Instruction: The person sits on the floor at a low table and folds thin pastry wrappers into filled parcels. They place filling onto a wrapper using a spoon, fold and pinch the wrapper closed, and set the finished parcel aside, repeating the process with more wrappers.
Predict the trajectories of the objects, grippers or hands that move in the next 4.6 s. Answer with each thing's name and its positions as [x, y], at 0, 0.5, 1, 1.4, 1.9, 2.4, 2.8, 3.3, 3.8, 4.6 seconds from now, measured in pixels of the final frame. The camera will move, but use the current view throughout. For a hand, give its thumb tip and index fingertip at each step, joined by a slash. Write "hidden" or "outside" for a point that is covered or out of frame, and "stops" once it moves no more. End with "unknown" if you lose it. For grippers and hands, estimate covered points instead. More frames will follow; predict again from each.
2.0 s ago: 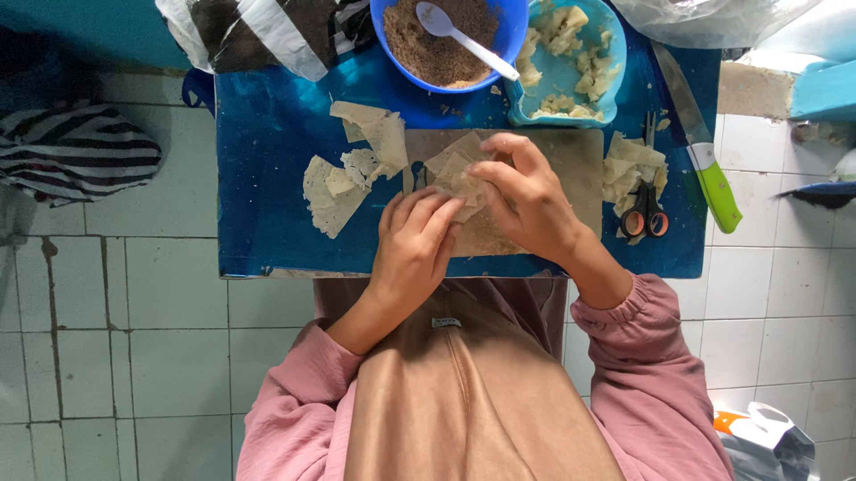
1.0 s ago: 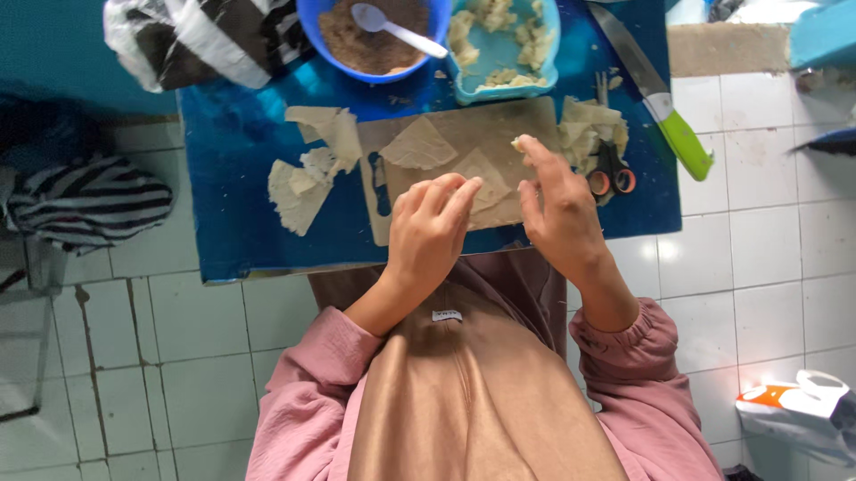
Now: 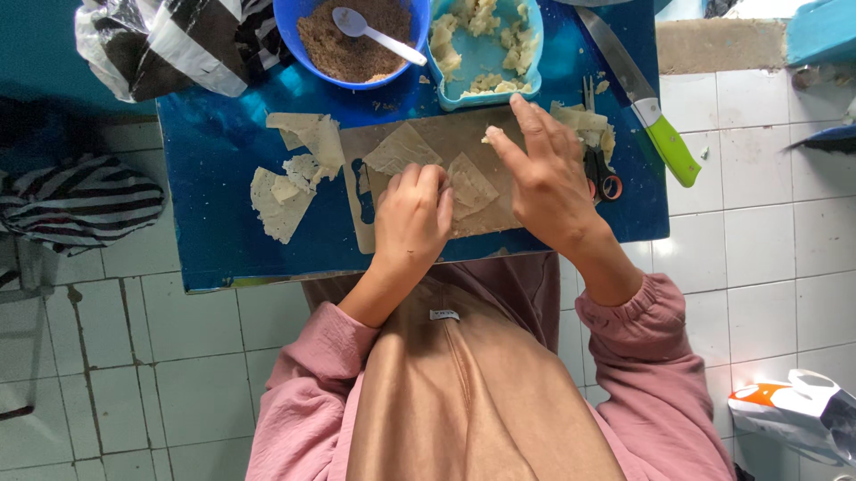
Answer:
white plastic spoon: [377, 36] [377, 36] [377, 36] [377, 36] [377, 36] [377, 36] [377, 36] [377, 36] [377, 36] outside
left hand: [451, 191]/[441, 184] [453, 192]/[444, 178] [448, 192]/[440, 177] [448, 189]/[436, 182] [445, 186]/[433, 179] [443, 185]/[429, 169] [447, 185]/[431, 172] [448, 187]/[432, 180] [446, 184]/[436, 175] [445, 183]/[433, 172]
right hand: [517, 165]/[492, 132] [521, 145]/[498, 113] [483, 116]/[476, 94] [498, 48]/[467, 37] [487, 19]/[457, 27] [496, 170]/[468, 159] [497, 175]/[457, 152] [508, 138]/[490, 91] [450, 89]/[452, 53] outside

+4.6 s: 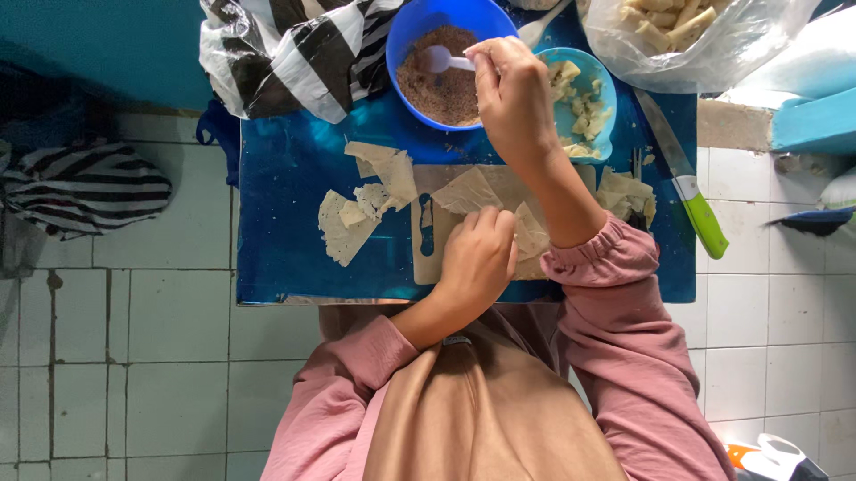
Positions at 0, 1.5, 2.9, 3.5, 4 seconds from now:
white plastic spoon: [457, 61] [565, 259] [511, 107] stops
left hand: [514, 239]/[507, 228] [511, 259]/[513, 229] [514, 270]/[523, 254] [521, 263]/[522, 245] [527, 285]/[526, 255]
right hand: [482, 52]/[475, 52] [613, 280]/[608, 270] [544, 253]/[555, 252] [531, 256]/[537, 247] [541, 272]/[535, 256]

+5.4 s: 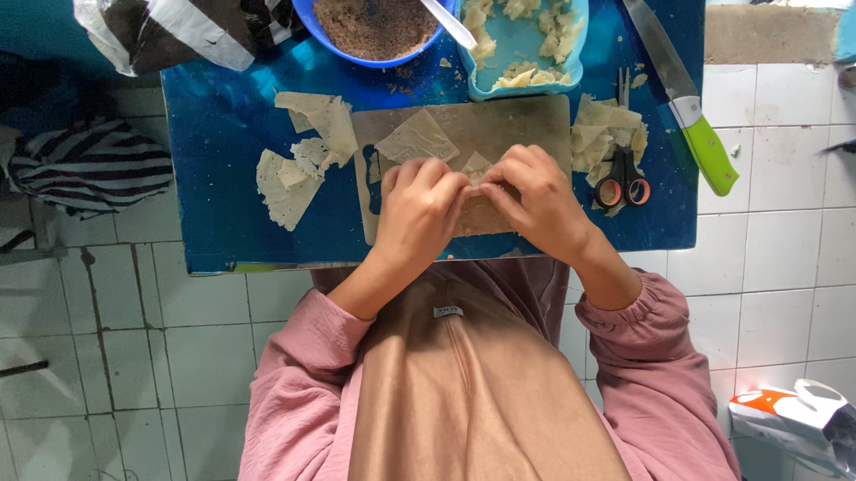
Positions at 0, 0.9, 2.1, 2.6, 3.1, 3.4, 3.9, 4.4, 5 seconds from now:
thin pastry wrapper: [475, 180] [479, 193] [480, 177] [469, 154] hidden hidden hidden hidden hidden
thin pastry wrapper: [286, 188] [286, 188] [286, 188] [286, 188] [286, 188] [286, 188] [286, 188] [276, 169] [404, 192]
left hand: [469, 192]/[464, 188] [465, 201]/[465, 192] [453, 197]/[472, 160] [390, 159]/[377, 125] [385, 136]/[374, 121] [393, 135]/[384, 127] [402, 137]/[399, 126] [261, 143]/[248, 143] [392, 197]/[389, 177]
right hand: [487, 191]/[490, 185] [487, 208]/[490, 194] [489, 189]/[482, 174] [474, 166]/[478, 157] outside [439, 142]/[451, 132] [485, 110]/[486, 100] [462, 152]/[457, 125] [434, 178]/[429, 153]

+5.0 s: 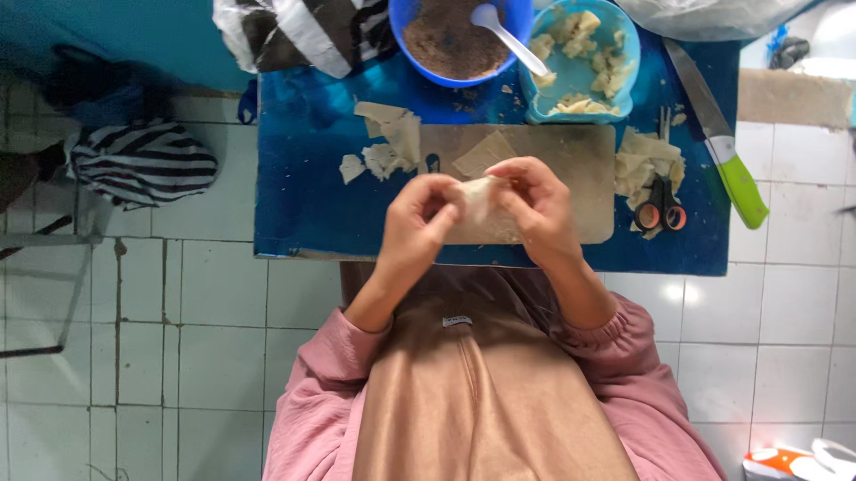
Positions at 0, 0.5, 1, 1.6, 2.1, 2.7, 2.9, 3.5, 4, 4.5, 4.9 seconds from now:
thin pastry wrapper: [477, 199] [540, 189] stops
thin pastry wrapper: [404, 139] [404, 139] [405, 140] [446, 176] [362, 174] [348, 171] stops
torn pastry wrapper strip: [377, 114] [377, 114] [377, 114] [377, 114] [369, 113] [403, 142] [423, 164] [442, 174] [528, 220] [531, 208] [537, 207]
left hand: [458, 205]/[458, 187] [495, 188]/[490, 181] [406, 133]/[400, 132] [440, 191]/[443, 169] [355, 165]/[343, 148] [402, 167]/[397, 161] [416, 180]/[414, 170] [388, 174]/[385, 162] [459, 199]/[453, 189] [523, 213]/[510, 208] [523, 209]/[523, 188]
right hand: [496, 192]/[494, 169] [549, 180]/[571, 130] [515, 178]/[523, 140] [454, 189]/[463, 152] [379, 119]/[380, 107] [417, 144]/[410, 141] [429, 174]/[426, 153] [468, 179]/[462, 172] [547, 221]/[534, 209] [540, 210]/[541, 195] [568, 139]/[581, 107]

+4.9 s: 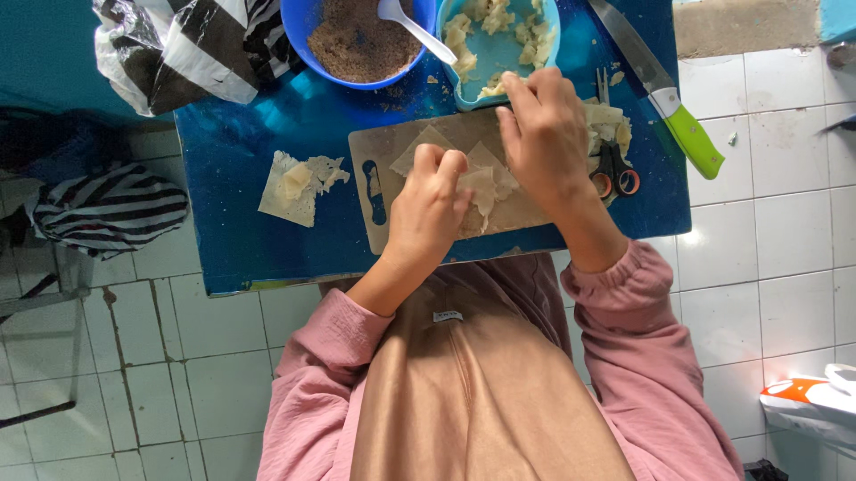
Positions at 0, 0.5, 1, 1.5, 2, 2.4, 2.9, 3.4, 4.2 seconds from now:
white plastic spoon: [416, 31] [416, 31] [416, 31] [416, 31] [416, 31] [412, 22] outside [472, 43] [519, 190]
left hand: [468, 194]/[462, 172] [469, 191]/[466, 189] [461, 191]/[462, 182] [461, 187]/[446, 173] [461, 187]/[450, 175] [469, 192]/[460, 170] stops
right hand: [500, 113]/[505, 78] [500, 100]/[504, 89] [506, 175]/[477, 147] [510, 174]/[472, 144] [519, 115]/[516, 80] [452, 60]/[430, 28] outside [544, 20]/[524, 31] [562, 209]/[561, 207]

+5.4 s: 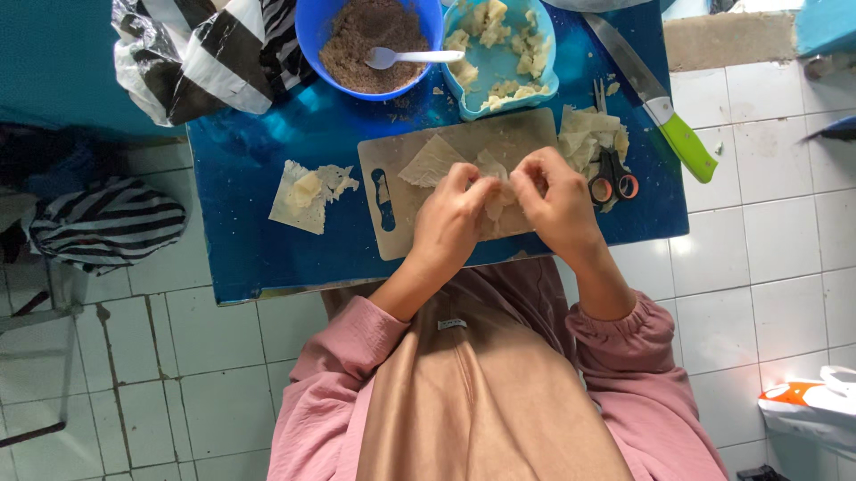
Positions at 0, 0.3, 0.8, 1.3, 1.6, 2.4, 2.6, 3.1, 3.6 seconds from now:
left hand: [483, 204]/[494, 185] [486, 196]/[485, 173] [486, 224]/[487, 198] [484, 201]/[483, 194] [485, 211]/[486, 195] [484, 192]/[478, 186] [482, 194]/[481, 187] [483, 184]/[476, 182] [479, 184]/[482, 175]
right hand: [520, 174]/[523, 174] [502, 185]/[505, 174] [503, 199]/[500, 189] [502, 222]/[509, 199] [499, 197]/[502, 190] [506, 194]/[505, 186] [499, 198]/[504, 188] [498, 193]/[497, 179] [506, 190]/[505, 168]

